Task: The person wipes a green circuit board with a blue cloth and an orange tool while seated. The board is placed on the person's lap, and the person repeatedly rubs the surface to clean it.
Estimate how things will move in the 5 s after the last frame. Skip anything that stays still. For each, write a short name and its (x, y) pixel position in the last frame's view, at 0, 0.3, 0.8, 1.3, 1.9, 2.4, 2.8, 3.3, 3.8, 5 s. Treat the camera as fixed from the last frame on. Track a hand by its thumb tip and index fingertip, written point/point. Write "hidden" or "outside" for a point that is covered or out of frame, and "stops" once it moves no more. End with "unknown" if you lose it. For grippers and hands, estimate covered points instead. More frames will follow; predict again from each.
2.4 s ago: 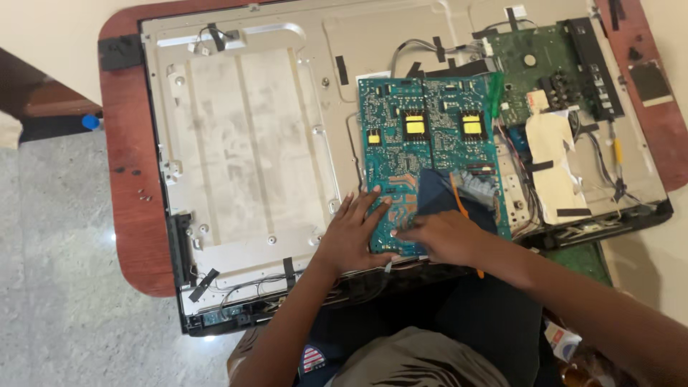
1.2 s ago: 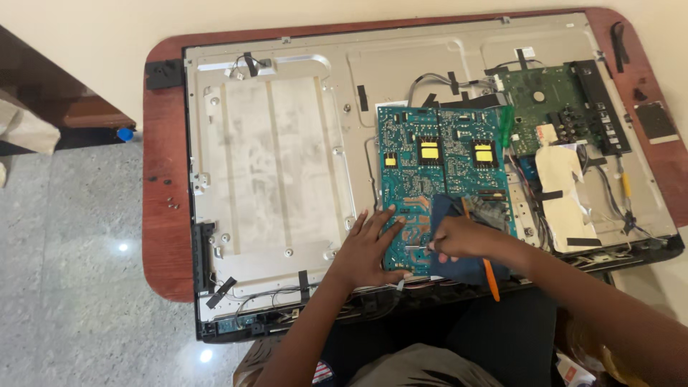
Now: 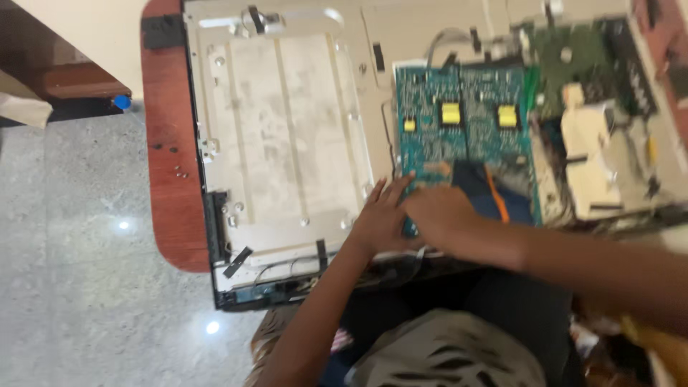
left hand: (424, 244)/(421, 189) (419, 254)/(428, 197) (423, 253)/(420, 207) (423, 252)/(425, 190) (423, 242)/(422, 187) (416, 243)/(420, 191) (418, 244)/(419, 189) (417, 243)/(415, 189) (418, 244)/(417, 191) (497, 337)/(502, 325)
right hand: (424, 231)/(420, 216) (413, 234)/(408, 208) (415, 215)/(391, 203) (453, 213)/(467, 212) (457, 263)/(444, 229) (429, 251)/(430, 222) (426, 249)/(426, 223) (430, 251)/(426, 227) (435, 259)/(428, 232) (451, 306)/(457, 276)

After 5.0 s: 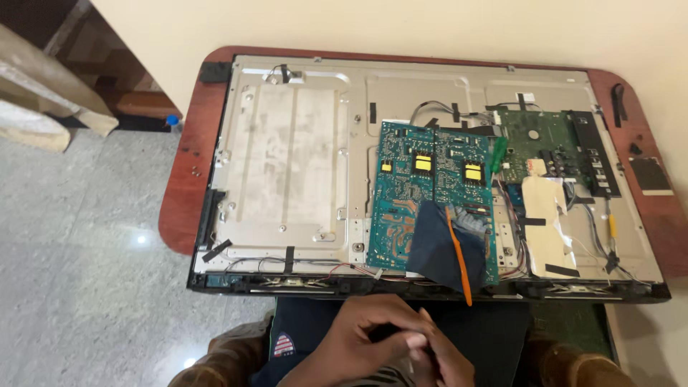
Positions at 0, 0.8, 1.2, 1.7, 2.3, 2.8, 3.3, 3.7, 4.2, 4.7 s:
left hand: (418, 340)/(424, 330) outside outside outside outside outside outside outside (374, 367)/(377, 372) (365, 258)/(359, 264)
right hand: (419, 343)/(428, 315) (431, 381)/(446, 350) outside/(444, 364) outside/(442, 372) outside/(445, 378) outside outside outside/(425, 377) (394, 354)/(412, 343) (468, 279)/(477, 261)

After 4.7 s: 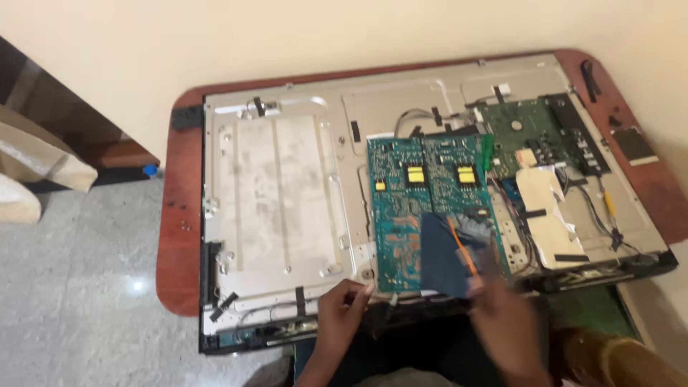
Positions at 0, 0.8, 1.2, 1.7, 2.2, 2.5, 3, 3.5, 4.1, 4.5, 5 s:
left hand: (370, 292)/(365, 299) (400, 282)/(401, 246) (406, 299)/(400, 247) (407, 303)/(398, 249) (409, 302)/(401, 247) (409, 302)/(401, 248) (408, 299)/(401, 247) (410, 298)/(402, 248) (410, 296)/(404, 244) (406, 302)/(402, 248) (409, 302)/(403, 249)
right hand: (477, 298)/(483, 276) (437, 309)/(418, 284) (438, 306)/(413, 282) (443, 299)/(412, 279) (444, 297)/(412, 280) (447, 299)/(412, 278) (438, 281)/(412, 273) (422, 266)/(405, 266) (435, 313)/(414, 284) (414, 322)/(415, 290) (419, 315)/(420, 288)

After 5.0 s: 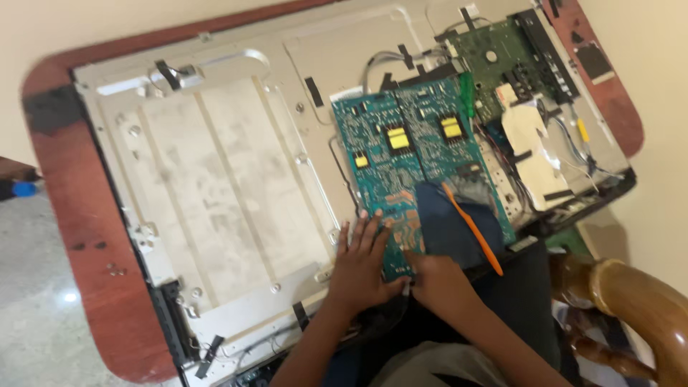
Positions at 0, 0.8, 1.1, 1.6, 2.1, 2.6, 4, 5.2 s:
left hand: (406, 277)/(386, 221) (407, 276)/(391, 221) (408, 276)/(391, 220) (407, 276)/(392, 218) (410, 279)/(392, 221) (408, 276)/(392, 216) (401, 269)/(384, 209) (431, 318)/(434, 323)
right hand: (413, 283)/(406, 254) (415, 283)/(405, 252) (421, 282)/(409, 257) (418, 275)/(407, 244) (418, 278)/(406, 248) (415, 280)/(405, 250) (415, 276)/(406, 254) (429, 331)/(416, 318)

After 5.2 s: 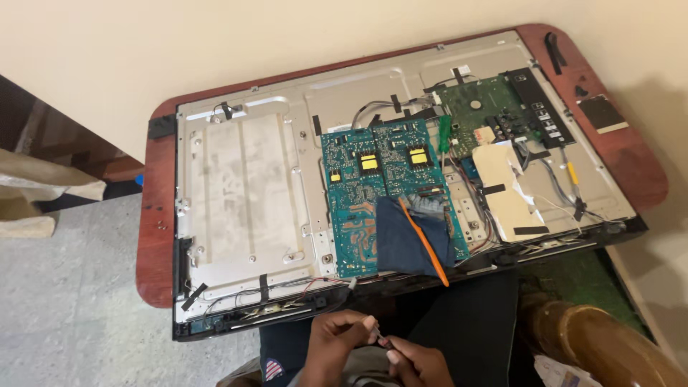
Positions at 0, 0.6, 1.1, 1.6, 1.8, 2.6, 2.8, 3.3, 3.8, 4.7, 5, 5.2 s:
thin scraper tool with pink and cream handle: (380, 336) (385, 284) (354, 288) (347, 292) (341, 289) (318, 267) (316, 264) (314, 261) (314, 259) (345, 294) (348, 291) (353, 291)
left hand: (368, 318)/(372, 326) (316, 300)/(313, 301) (350, 309)/(352, 289) (352, 299)/(349, 283) (348, 282)/(344, 278) (319, 264)/(322, 265) (320, 260)/(318, 267) (316, 254)/(319, 258) (316, 253)/(315, 259) (355, 280)/(346, 280) (354, 278)/(343, 285) (358, 278)/(346, 278)
right hand: (390, 352)/(384, 339) (397, 294)/(395, 287) (365, 287)/(352, 287) (356, 294)/(355, 293) (349, 289)/(349, 301) (371, 216)/(368, 208) (372, 215)/(370, 205) (371, 214)/(369, 205) (371, 213)/(368, 204) stops

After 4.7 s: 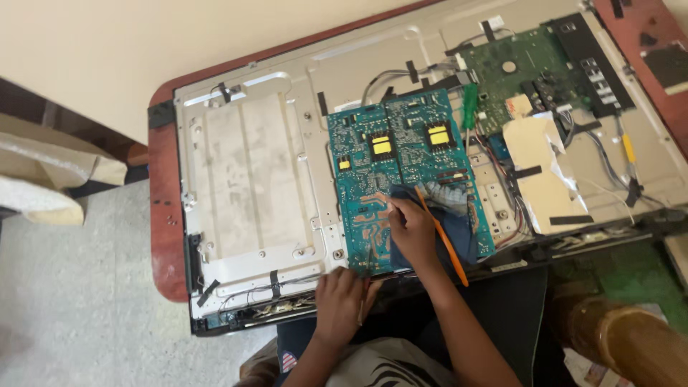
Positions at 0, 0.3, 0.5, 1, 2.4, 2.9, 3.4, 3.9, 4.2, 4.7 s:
thin scraper tool with pink and cream handle: (364, 296) (368, 292) (373, 292) (371, 295) (384, 297) (406, 309) (396, 290) (352, 279) (343, 276) (318, 230)
left hand: (375, 281)/(366, 280) (375, 278)/(363, 285) (379, 279)/(366, 278) (371, 286)/(366, 268) (376, 302)/(380, 284) (346, 313)/(349, 298) (318, 282)/(316, 279) stops
right hand: (392, 208)/(389, 196) (392, 208)/(389, 197) (391, 208)/(387, 199) (393, 206)/(390, 196) (381, 285)/(390, 296) (410, 295)/(409, 302) (401, 288)/(398, 279) (356, 283)/(354, 271) (342, 277)/(341, 266) (313, 242)/(319, 208)

